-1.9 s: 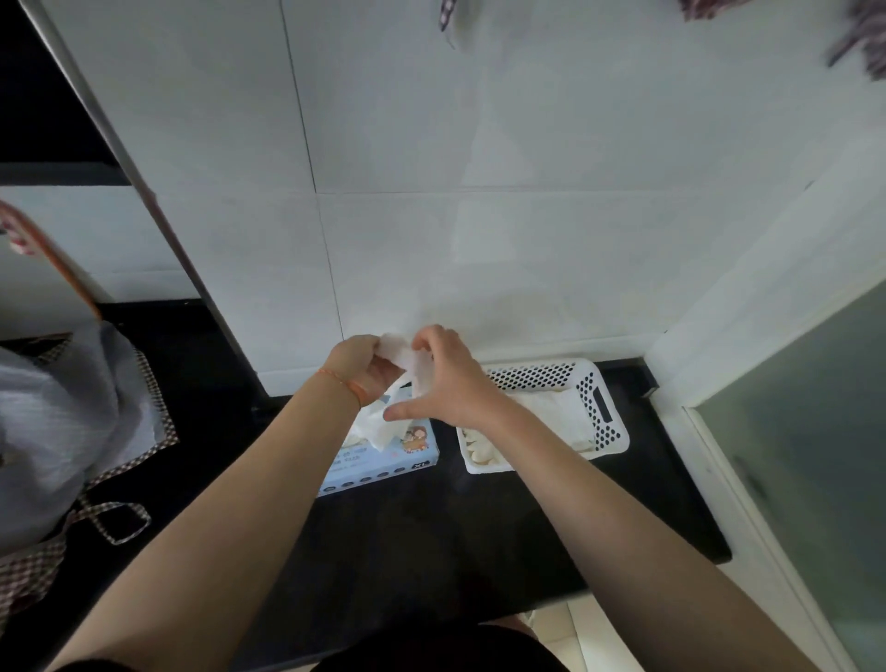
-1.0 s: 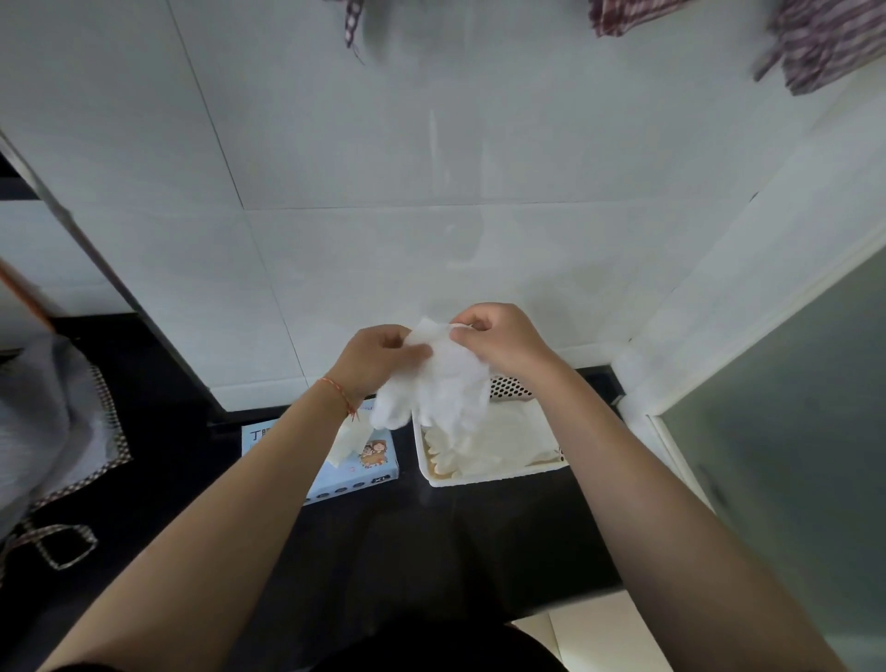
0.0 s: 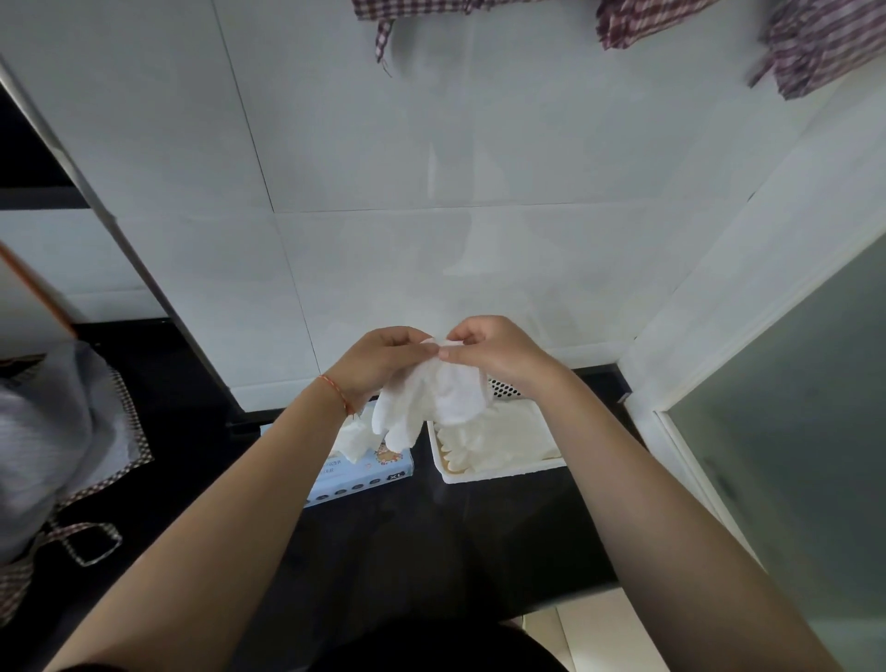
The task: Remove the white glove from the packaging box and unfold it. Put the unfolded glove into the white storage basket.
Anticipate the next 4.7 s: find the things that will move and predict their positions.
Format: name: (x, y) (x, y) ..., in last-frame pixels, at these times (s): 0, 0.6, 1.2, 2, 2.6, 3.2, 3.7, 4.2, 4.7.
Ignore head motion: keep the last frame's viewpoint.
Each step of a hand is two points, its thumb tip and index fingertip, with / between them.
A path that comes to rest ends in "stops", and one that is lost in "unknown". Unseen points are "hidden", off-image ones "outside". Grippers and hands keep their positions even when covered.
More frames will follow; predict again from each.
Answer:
white disposable glove: (429, 391) (468, 388) (487, 441) (503, 434) stops
white disposable glove: (354, 438) (354, 438) (354, 438) (354, 438) (354, 438) (348, 386) (354, 378) (381, 403) (408, 388)
left hand: (435, 349)/(437, 354) (435, 375)/(426, 388) (466, 405)/(466, 398) (470, 425)/(458, 432) (421, 383)/(414, 390) (330, 364)/(337, 373) (327, 341)/(345, 343) (341, 360)/(339, 374) (384, 375)/(404, 365)
right hand: (437, 352)/(445, 347) (498, 350)/(507, 354) (534, 416)/(520, 413) (550, 411)/(535, 405) (469, 393)/(465, 396) (395, 383)/(389, 393) (362, 358)/(355, 370) (390, 367)/(388, 371) (416, 326)/(442, 338)

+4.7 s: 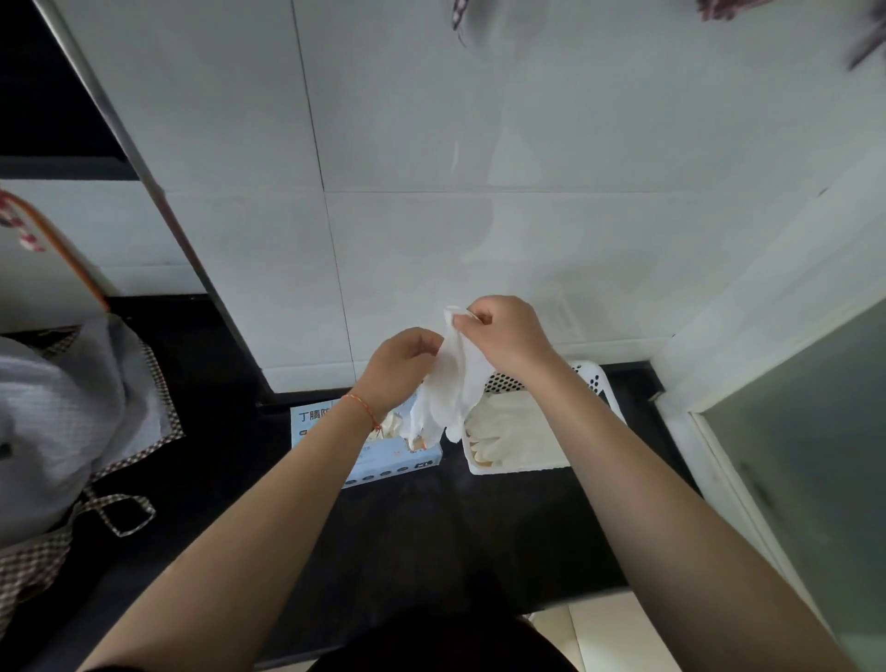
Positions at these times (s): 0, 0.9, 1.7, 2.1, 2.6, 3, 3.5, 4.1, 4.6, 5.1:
white disposable glove: (451, 380) (469, 383) (504, 429) (521, 430) (535, 424) stops
white disposable glove: hidden hidden (370, 424) (370, 424) (370, 424) (370, 424) (370, 424) (370, 424) (383, 426) (387, 429)
left hand: (423, 364)/(444, 355) (451, 356)/(428, 369) (506, 386)/(504, 383) (486, 387)/(486, 391) (506, 416)/(501, 400) (516, 442)/(499, 402) (456, 376)/(450, 387) (334, 429)/(338, 437) (388, 402)/(386, 403) (376, 474)/(363, 395)
right hand: (459, 316)/(488, 330) (502, 337)/(496, 344) (559, 409)/(548, 406) (577, 410)/(557, 402) (589, 400)/(577, 393) (581, 423)/(575, 406) (484, 385)/(488, 386) (400, 423)/(396, 419) (383, 411)/(377, 405) (401, 441)/(406, 441)

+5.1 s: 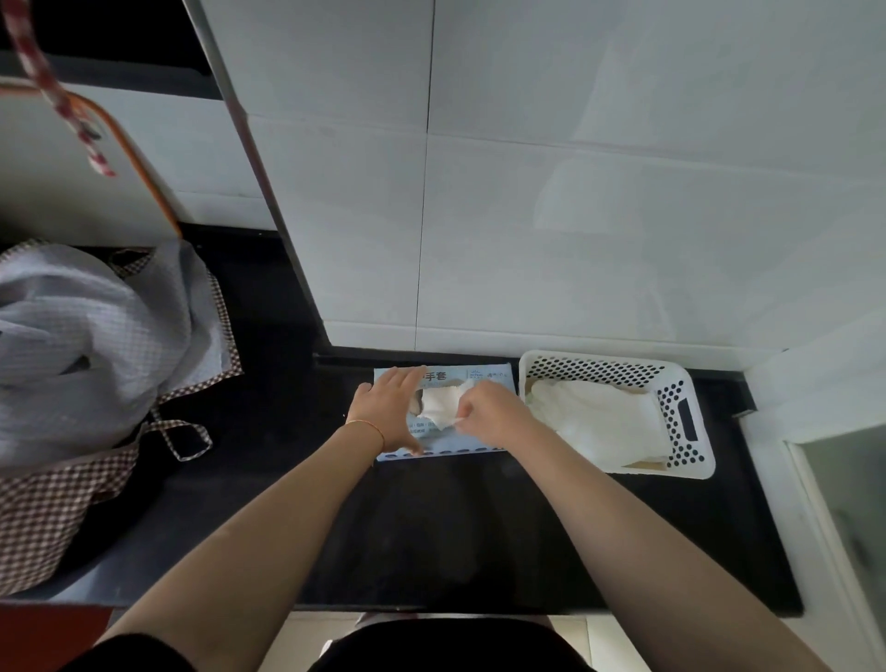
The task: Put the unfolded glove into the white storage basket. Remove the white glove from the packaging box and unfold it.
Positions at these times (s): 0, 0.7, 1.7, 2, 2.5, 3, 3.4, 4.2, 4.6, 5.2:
white disposable glove: (443, 405) (459, 408) (460, 385) (448, 377) (482, 337) (491, 350) (533, 355) (534, 333) (547, 368) (568, 417)
left hand: (425, 448)/(422, 363) (423, 442)/(420, 363) (420, 445)/(412, 366) (421, 445)/(413, 364) (468, 329)/(460, 340) (537, 304)/(524, 323) (515, 336)/(500, 338) (489, 329)/(498, 336) (497, 352)/(480, 365) (530, 378)/(522, 386)
right hand: (456, 420)/(461, 420) (505, 406)/(507, 410) (490, 344)/(487, 348) (470, 326)/(468, 332) (508, 296)/(506, 296) (493, 339)/(510, 271) (544, 283)/(574, 314) (580, 265)/(575, 265) (578, 278)/(587, 292) (613, 392)/(626, 379)

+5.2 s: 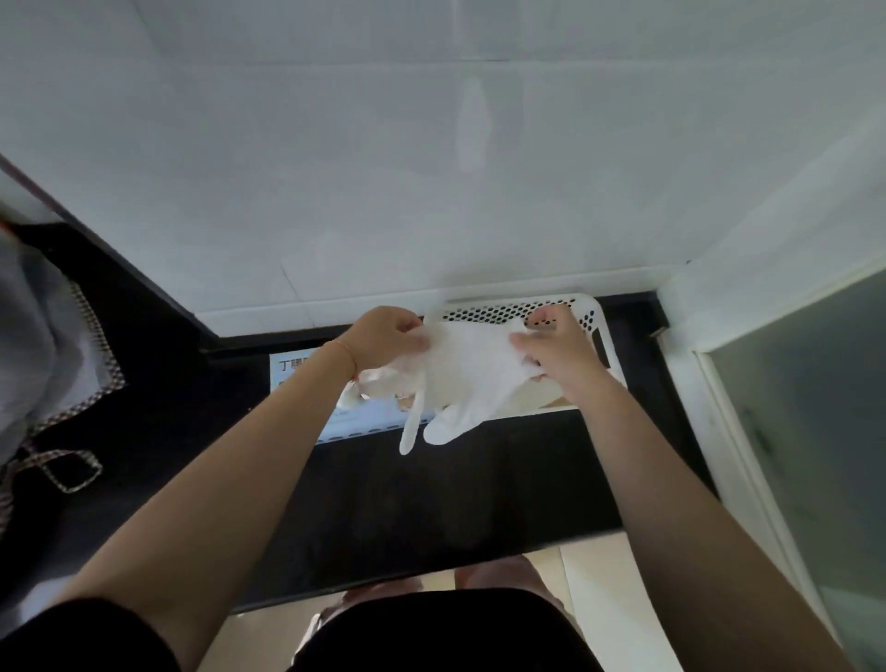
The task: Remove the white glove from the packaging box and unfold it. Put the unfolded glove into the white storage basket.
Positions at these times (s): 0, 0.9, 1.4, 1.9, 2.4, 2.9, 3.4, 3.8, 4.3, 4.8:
white disposable glove: (464, 371) (522, 367) (530, 365) (527, 365) (524, 362) (509, 372) stops
white disposable glove: (349, 382) (349, 382) (349, 382) (349, 382) (349, 382) (349, 382) (354, 378) (352, 373) (348, 359) (338, 363)
left hand: (426, 337)/(421, 347) (481, 380)/(467, 353) (499, 372)/(477, 359) (456, 351)/(455, 340) (516, 399)/(492, 328) (483, 326)/(472, 314) (362, 411)/(335, 338) (361, 414)/(328, 333) (368, 377)/(344, 345) (325, 349)/(333, 371)
right hand: (513, 336)/(526, 320) (568, 356)/(549, 342) (570, 355)/(557, 352) (572, 356)/(564, 349) (541, 390)/(541, 335) (511, 326)/(506, 323) (363, 379)/(363, 361) (366, 341)/(377, 356) (349, 317)/(350, 325) (309, 385)/(345, 373)

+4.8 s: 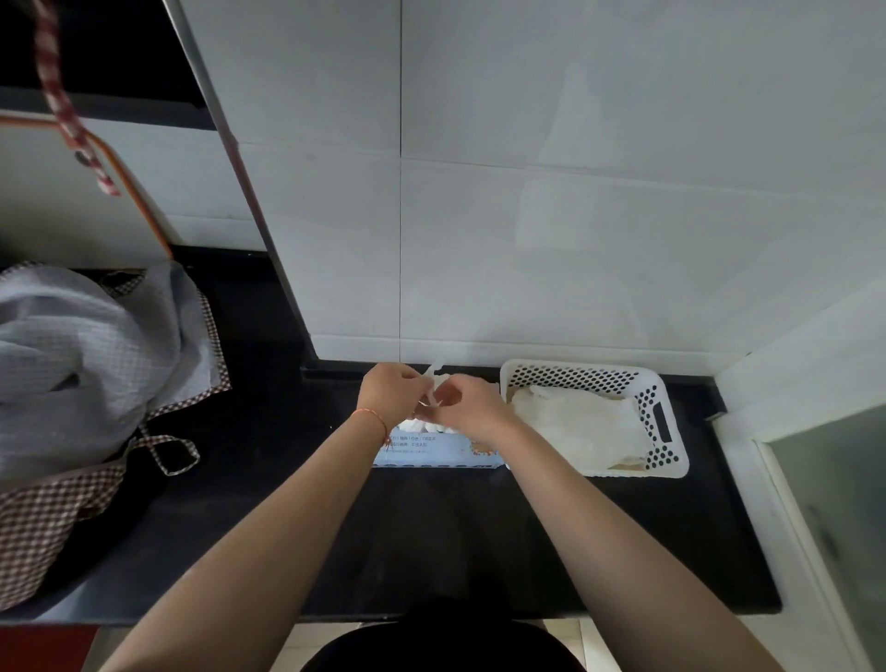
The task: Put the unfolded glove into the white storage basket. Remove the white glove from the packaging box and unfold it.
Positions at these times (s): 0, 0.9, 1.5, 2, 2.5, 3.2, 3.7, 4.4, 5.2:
white disposable glove: (429, 395) (442, 369) (476, 357) (531, 396) (569, 421) (591, 429) (578, 425) (573, 433) (573, 433)
left hand: (423, 380)/(427, 400) (418, 345)/(441, 306) (459, 369)/(451, 366) (499, 372)/(480, 380) (544, 389)/(532, 386) (565, 422)/(553, 423) (532, 403)/(525, 406) (433, 437)/(406, 369) (426, 437)/(401, 369)
right hand: (410, 409)/(436, 405) (426, 323)/(431, 323) (512, 312)/(519, 320) (584, 359)/(585, 355) (625, 420)/(608, 412) (633, 423)/(621, 419) (624, 414)/(617, 408) (434, 407)/(438, 403) (454, 364)/(446, 368)

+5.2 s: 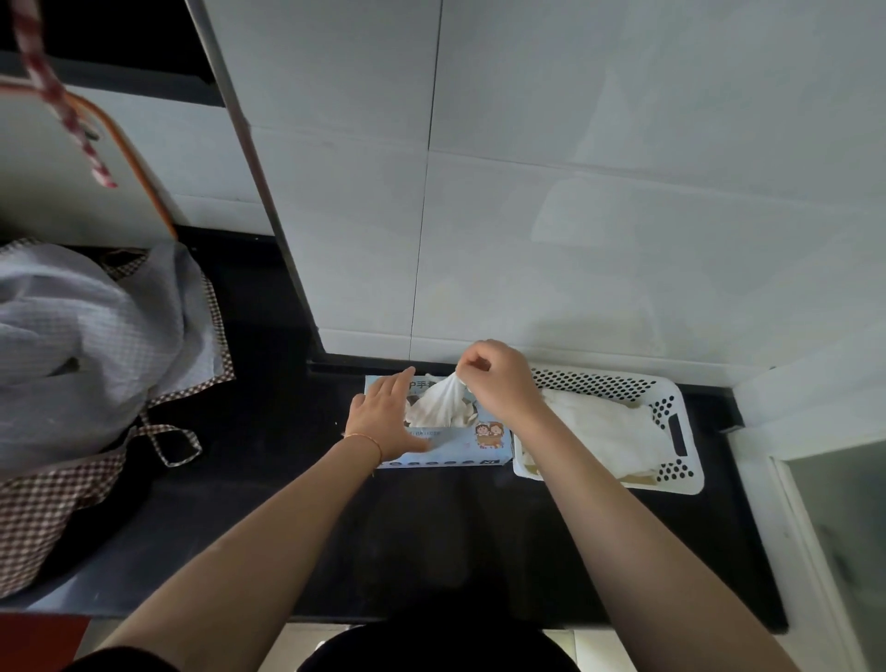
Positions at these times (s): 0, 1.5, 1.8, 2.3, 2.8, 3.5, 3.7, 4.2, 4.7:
white disposable glove: (443, 402) (462, 346) (465, 366) (473, 373) (573, 394) (562, 403) (553, 428) (579, 438) (595, 436)
left hand: (435, 440)/(410, 368) (462, 316)/(433, 340) (472, 332)/(445, 352) (475, 357)/(436, 375) (549, 378)/(554, 356) (528, 390)/(522, 397) (535, 400)/(527, 404) (546, 398)/(538, 401) (597, 466)/(572, 406)
right hand: (469, 368)/(459, 372) (500, 343)/(496, 343) (505, 332)/(496, 353) (561, 310)/(562, 342) (548, 325)/(552, 339) (621, 392)/(619, 376) (622, 423)/(607, 415) (651, 445)/(617, 413) (650, 439)/(635, 422)

